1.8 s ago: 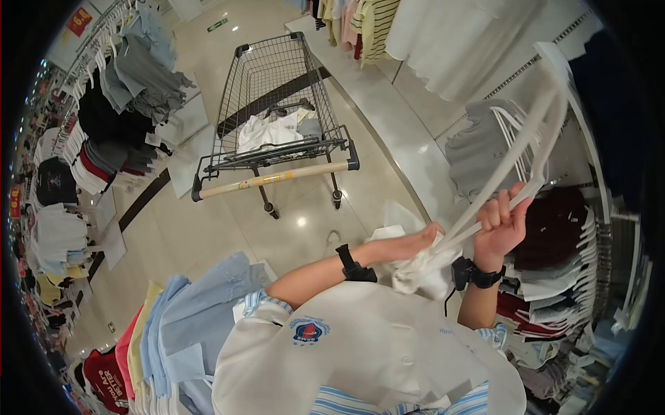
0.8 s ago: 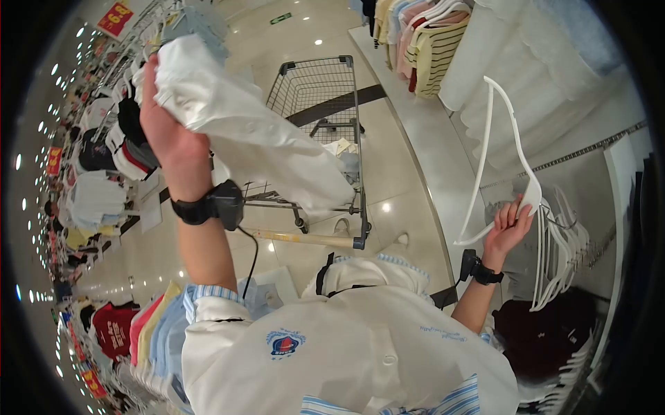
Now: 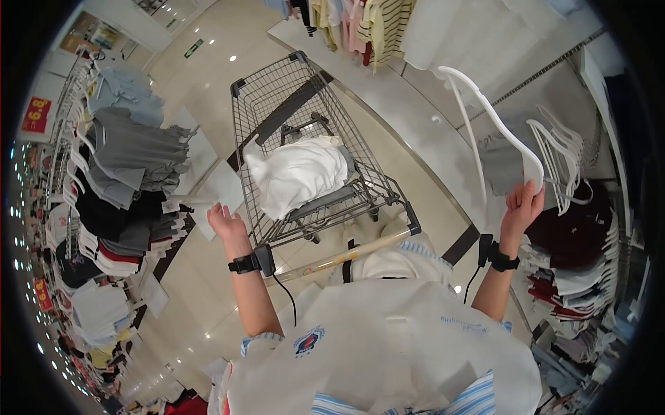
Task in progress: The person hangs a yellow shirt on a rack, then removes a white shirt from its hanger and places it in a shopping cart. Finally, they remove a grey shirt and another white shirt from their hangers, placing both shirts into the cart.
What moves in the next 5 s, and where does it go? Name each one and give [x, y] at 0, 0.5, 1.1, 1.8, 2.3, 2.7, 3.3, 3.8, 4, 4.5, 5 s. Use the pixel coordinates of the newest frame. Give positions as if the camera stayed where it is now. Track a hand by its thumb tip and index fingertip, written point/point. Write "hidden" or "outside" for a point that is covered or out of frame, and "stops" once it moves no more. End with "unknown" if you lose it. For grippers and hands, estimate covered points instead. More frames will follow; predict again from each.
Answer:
white plastic hanger: [499, 150] [517, 257] [547, 294] [589, 252] [598, 185] [588, 151] [581, 149] [575, 141] [572, 137] [574, 153] hidden
left hand: [217, 205]/[209, 207] [388, 190]/[393, 185] [508, 250]/[508, 244] [537, 231]/[536, 225] [510, 165]/[508, 160] [489, 180]/[485, 173] [488, 249]/[484, 242] [476, 286]/[471, 279] [468, 300]/[462, 294] [453, 309]/[447, 303] [370, 318]/[367, 310]
right hand: [533, 181]/[525, 171] [497, 246]/[501, 240] [547, 284]/[551, 280] [592, 247]/[594, 244] [604, 185]/[606, 184] [595, 146]/[596, 142] [585, 141]/[586, 131] [581, 135]/[585, 128] [579, 130]/[582, 125] [586, 153]/[589, 147] [556, 225]/[562, 218]

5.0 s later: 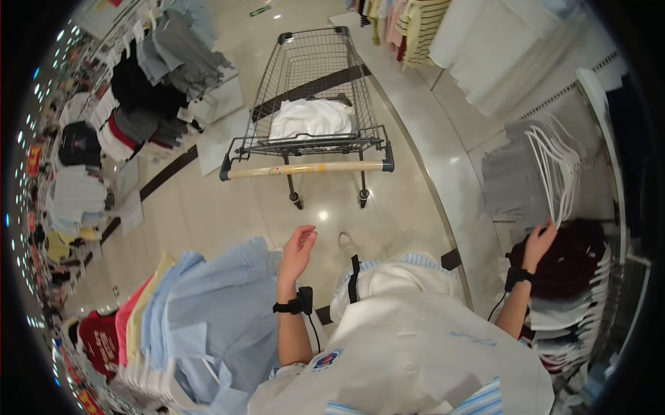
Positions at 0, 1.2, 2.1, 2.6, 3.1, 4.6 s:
white shirt: [312, 120] [312, 120] [312, 120] [312, 120] [306, 118] [465, 125]
metal shopping cart: [310, 107] [310, 107] [311, 117] [318, 117] [317, 115] [313, 106]
left hand: [314, 235]/[314, 228] [393, 202]/[386, 194] [247, 143]/[242, 138] [230, 145]/[223, 142] [230, 146]/[225, 141] [427, 81]/[436, 76]
right hand: [541, 223]/[549, 218] [472, 210]/[470, 211] [375, 101]/[372, 101] [288, 128]/[286, 125] [276, 126]/[277, 126] [544, 132]/[549, 100]

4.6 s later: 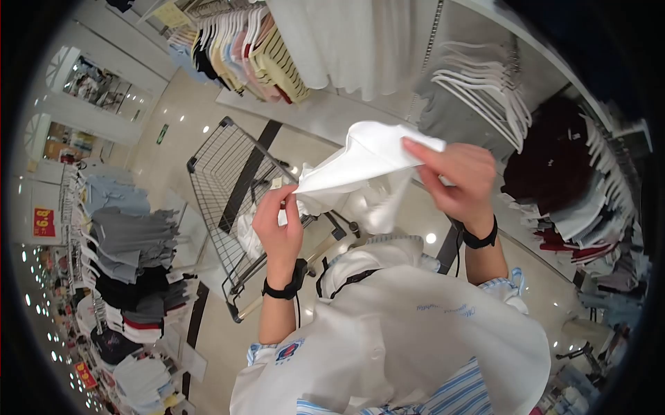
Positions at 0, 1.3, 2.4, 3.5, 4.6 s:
white shirt: [366, 166] [480, 267] [464, 246] [446, 188] [403, 181]
left hand: [290, 199]/[293, 189] [458, 267]/[467, 259] [439, 250]/[439, 243] [435, 206]/[430, 206] [428, 203]/[430, 191]
right hand: [427, 165]/[404, 142] [568, 296]/[572, 281] [545, 246]/[546, 241] [482, 149]/[480, 137] [438, 200]/[432, 179]

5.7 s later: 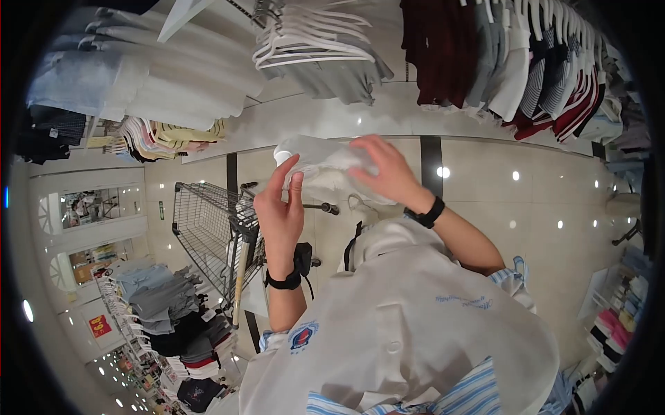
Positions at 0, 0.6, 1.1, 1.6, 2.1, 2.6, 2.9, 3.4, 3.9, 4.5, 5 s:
white shirt: [327, 164] [405, 174] [364, 175] [306, 167] [268, 156] [243, 135] [252, 124] [250, 125] [237, 166] [249, 209] [362, 208]
white plastic hanger: hidden hidden hidden hidden hidden [329, 7] [325, 3] outside [375, 97] [316, 154] [371, 183]
left hand: [299, 171]/[294, 160] [338, 186]/[325, 187] [290, 185]/[286, 196] [264, 198]/[264, 200] [259, 166]/[259, 168] [233, 162]/[233, 164] [230, 151]/[231, 155] [227, 143]/[226, 146] [226, 171]/[226, 172] [228, 206]/[228, 208] [272, 207]/[264, 203]
right hand: [360, 162]/[356, 143] [462, 148]/[461, 137] [440, 136]/[424, 122] [356, 116]/[338, 110] [316, 5]/[313, 1] outside outside outside [385, 109]/[389, 101] [317, 149]/[316, 142] [434, 170]/[427, 167]

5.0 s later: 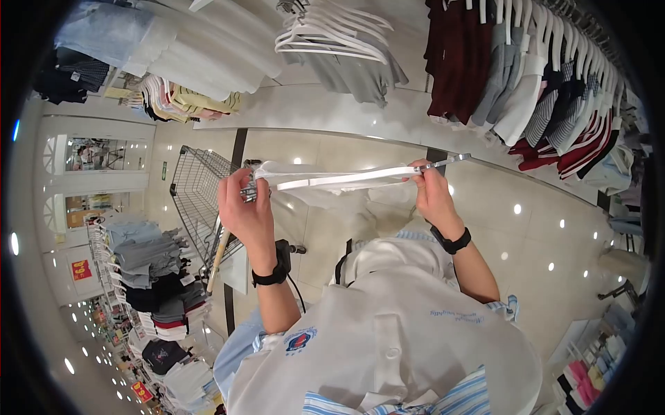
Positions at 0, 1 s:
white shirt: [338, 195] [413, 196]
white plastic hanger: [359, 177] [414, 193]
left hand: [255, 177]/[249, 172] [358, 195]/[355, 183]
right hand: [418, 174]/[412, 171] [456, 201]/[449, 193]

